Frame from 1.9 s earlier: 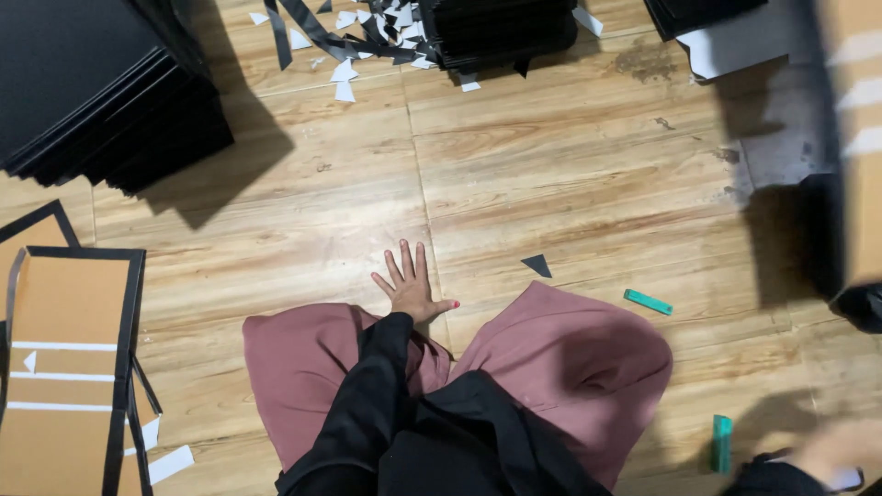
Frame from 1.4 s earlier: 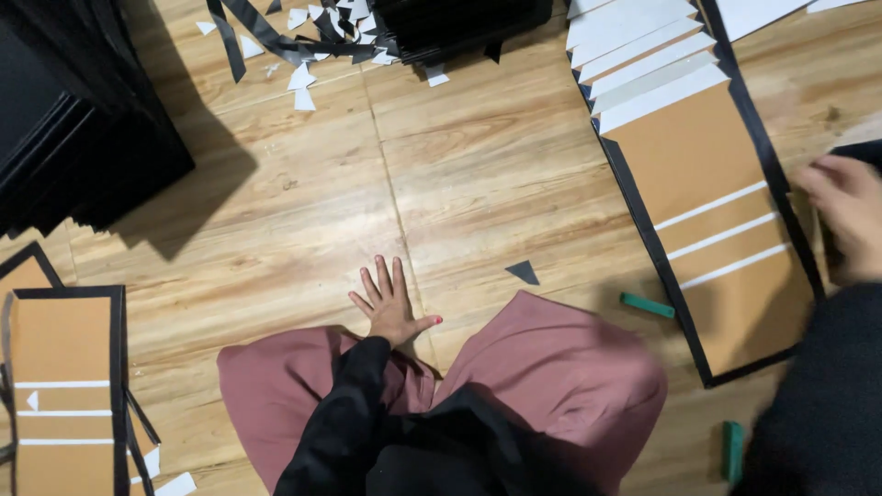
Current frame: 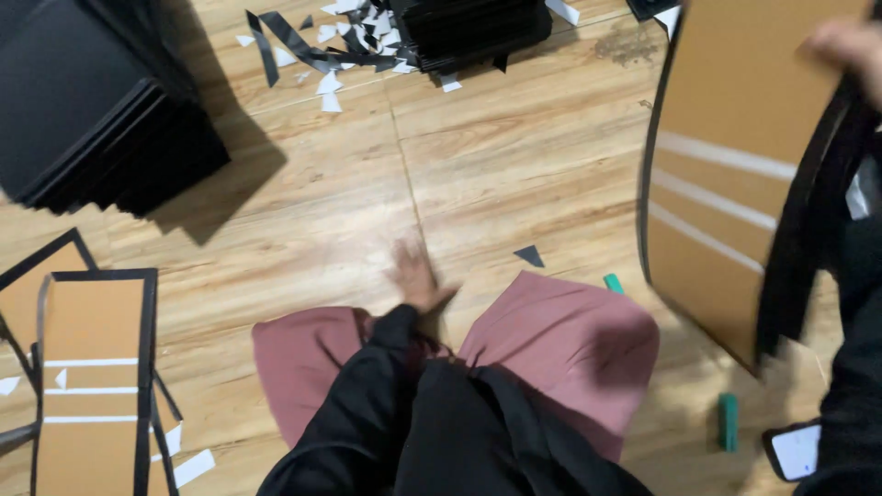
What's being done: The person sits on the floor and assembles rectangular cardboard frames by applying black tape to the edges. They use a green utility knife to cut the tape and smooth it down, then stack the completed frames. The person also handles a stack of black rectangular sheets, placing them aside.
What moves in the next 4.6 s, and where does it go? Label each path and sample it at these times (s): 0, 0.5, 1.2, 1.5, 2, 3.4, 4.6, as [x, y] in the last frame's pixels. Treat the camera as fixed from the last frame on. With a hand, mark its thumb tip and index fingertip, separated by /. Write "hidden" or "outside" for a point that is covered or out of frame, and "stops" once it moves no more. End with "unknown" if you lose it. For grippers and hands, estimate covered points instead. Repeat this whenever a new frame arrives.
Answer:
stack of cardboard panels with white flaps: [751, 165] [575, 142] [457, 196] [453, 216] [463, 193] stops
black-edged cardboard panel: [730, 172] [494, 164] [397, 200] [386, 233] [369, 228] [328, 240] [320, 239]
green utility knife: [726, 422] [726, 422] [726, 422] [726, 422] [726, 422] [726, 422] [477, 202]
left hand: [468, 292]/[427, 242] [443, 276]/[465, 268] [368, 246]/[371, 244] [342, 275]/[336, 288] [392, 288]/[382, 260] [440, 250]/[455, 225] [433, 252]/[435, 222]
right hand: [786, 60]/[779, 61] [744, 63]/[740, 55] [505, 245]/[512, 251] [470, 248]/[484, 261] [481, 263]/[499, 262] [717, 344]/[744, 342] [466, 212]/[470, 193]

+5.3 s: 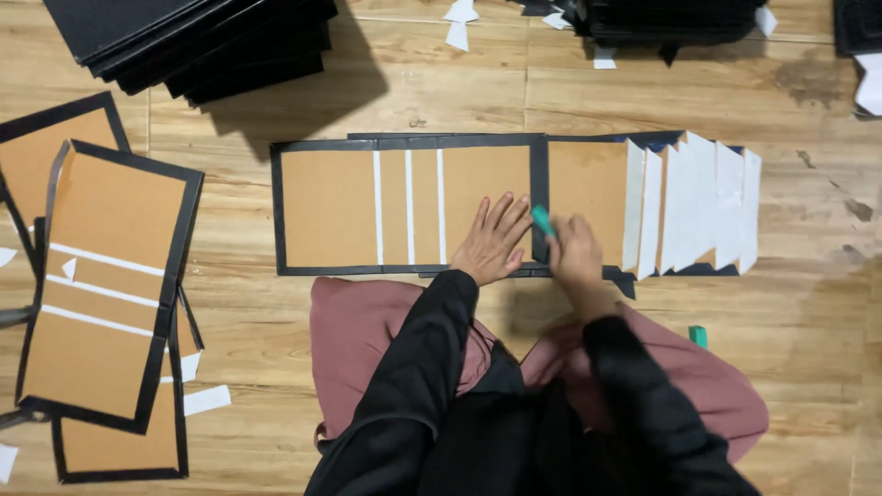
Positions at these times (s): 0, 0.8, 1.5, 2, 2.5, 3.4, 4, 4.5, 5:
black-edged cardboard panel: [409, 205] [409, 205] [409, 205] [419, 201] [432, 239] [457, 212] [142, 315] [169, 335] [169, 335]
black-edged cardboard panel: hidden hidden hidden hidden [475, 279] [475, 279] [475, 279] [475, 279] [463, 214]
green utility knife: [544, 222] [538, 133] [539, 290] [564, 242] [570, 303] [600, 312] [481, 289] [648, 298] [626, 280]
left hand: [520, 250]/[535, 214] [516, 250]/[535, 224] [467, 228]/[466, 186] [309, 235]/[283, 225] [312, 257]/[283, 245] [299, 255]/[294, 238] [91, 445]/[78, 448] [428, 262]/[410, 230] [449, 247]/[439, 205]
right hand: [547, 236]/[552, 222] [541, 154]/[539, 134] [540, 299]/[544, 276] [553, 241]/[565, 239] [550, 303]/[561, 302] [582, 297]/[592, 288] [474, 282]/[475, 259] [652, 264]/[651, 268] [613, 259]/[617, 259]

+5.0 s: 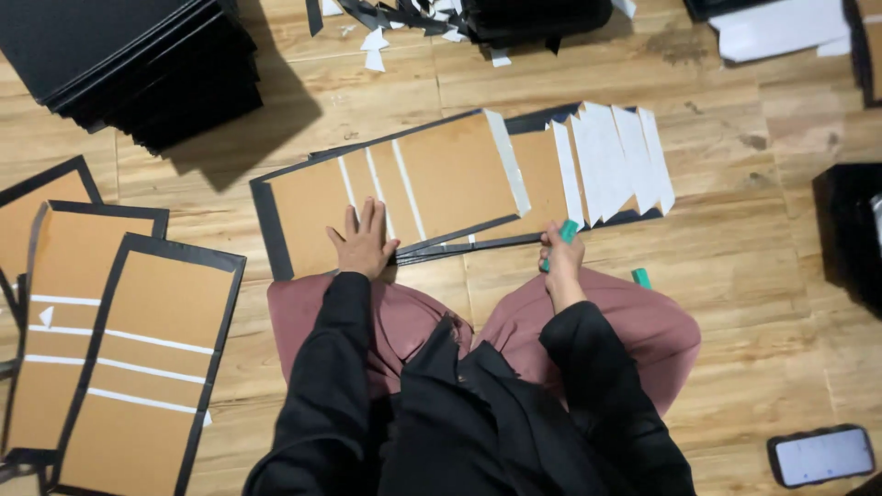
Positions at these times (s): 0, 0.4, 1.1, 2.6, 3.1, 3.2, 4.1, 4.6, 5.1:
black-edged cardboard panel: [386, 193] [392, 197] [392, 196] [357, 218] [357, 218] [357, 218] [357, 218] [357, 218] [366, 213]
green utility knife: [561, 241] [528, 226] [555, 216] [507, 198] [461, 142] [466, 157] [460, 130] [479, 227] [507, 259]
left hand: [397, 241]/[382, 206] [474, 203]/[489, 181] [503, 194]/[511, 185] [465, 219]/[479, 196] [465, 217]/[468, 202] [463, 216]/[465, 203] [462, 215]/[469, 183] [458, 210]/[456, 191] [304, 235]/[275, 240]
right hand: [549, 227]/[554, 228] [513, 230]/[528, 216] [538, 214]/[546, 209] [502, 200]/[509, 191] [464, 154]/[465, 139] [468, 168]/[469, 154] [463, 144]/[458, 124] [482, 239]/[480, 224] [505, 266]/[509, 249]

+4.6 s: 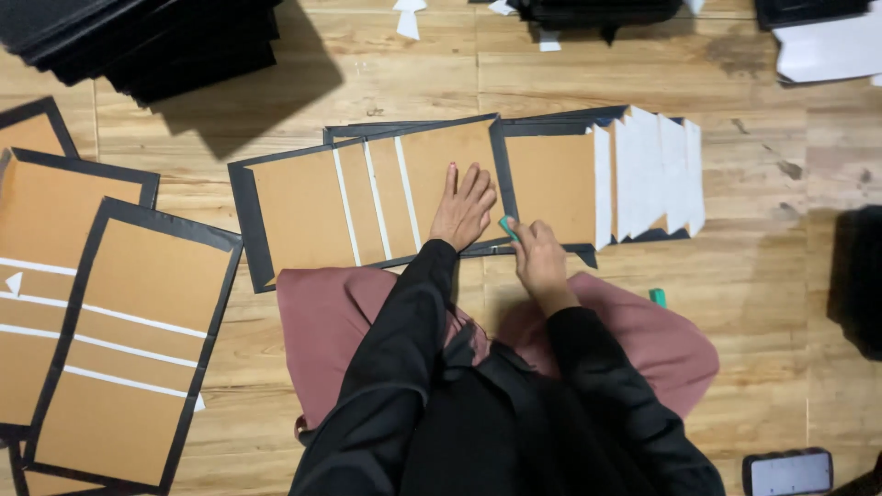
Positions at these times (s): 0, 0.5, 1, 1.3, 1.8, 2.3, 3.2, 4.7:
black-edged cardboard panel: [372, 201] [381, 192] [381, 197] [386, 191] [189, 269] [132, 350] stops
black-edged cardboard panel: hidden hidden hidden hidden [465, 206] [465, 206] [408, 205] [376, 206]
green utility knife: [509, 229] [532, 265] [537, 247] [537, 233] [549, 252] [592, 260] [536, 234] [505, 136]
left hand: [487, 207]/[489, 187] [313, 211]/[279, 211] [270, 248]/[248, 249] [263, 228]/[254, 226] [75, 367]/[62, 359] [388, 233]/[364, 193] [545, 213]/[573, 199] [496, 229]/[510, 200]
right hand: [510, 241]/[510, 225] [529, 272]/[535, 254] [520, 247]/[535, 224] [517, 236]/[530, 221] [543, 251]/[554, 230] [581, 243]/[596, 251] [519, 236]/[540, 226] [500, 144]/[509, 129]

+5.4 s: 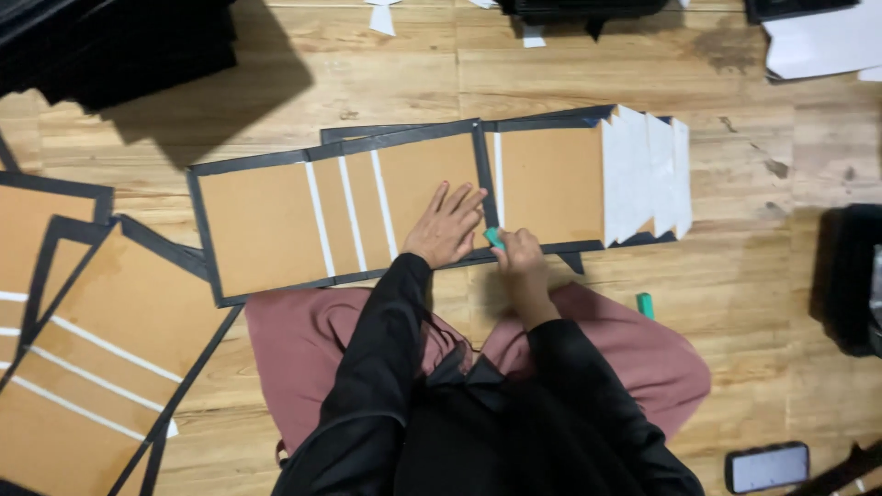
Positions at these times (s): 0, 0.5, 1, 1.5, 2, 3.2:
black-edged cardboard panel: [347, 212] [347, 212] [347, 212] [347, 212] [346, 227] [332, 200]
green utility knife: [495, 238] [495, 175] [487, 199] [515, 263] [516, 278] [525, 258]
left hand: [473, 236]/[479, 214] [474, 237]/[477, 217] [466, 230]/[475, 202] [276, 209]/[236, 199] [263, 285]/[194, 291] [204, 241]/[178, 233]
right hand: [489, 247]/[499, 235] [489, 179]/[498, 159] [488, 210]/[489, 192] [515, 273]/[517, 254] [500, 280]/[522, 255] [510, 262]/[538, 233]

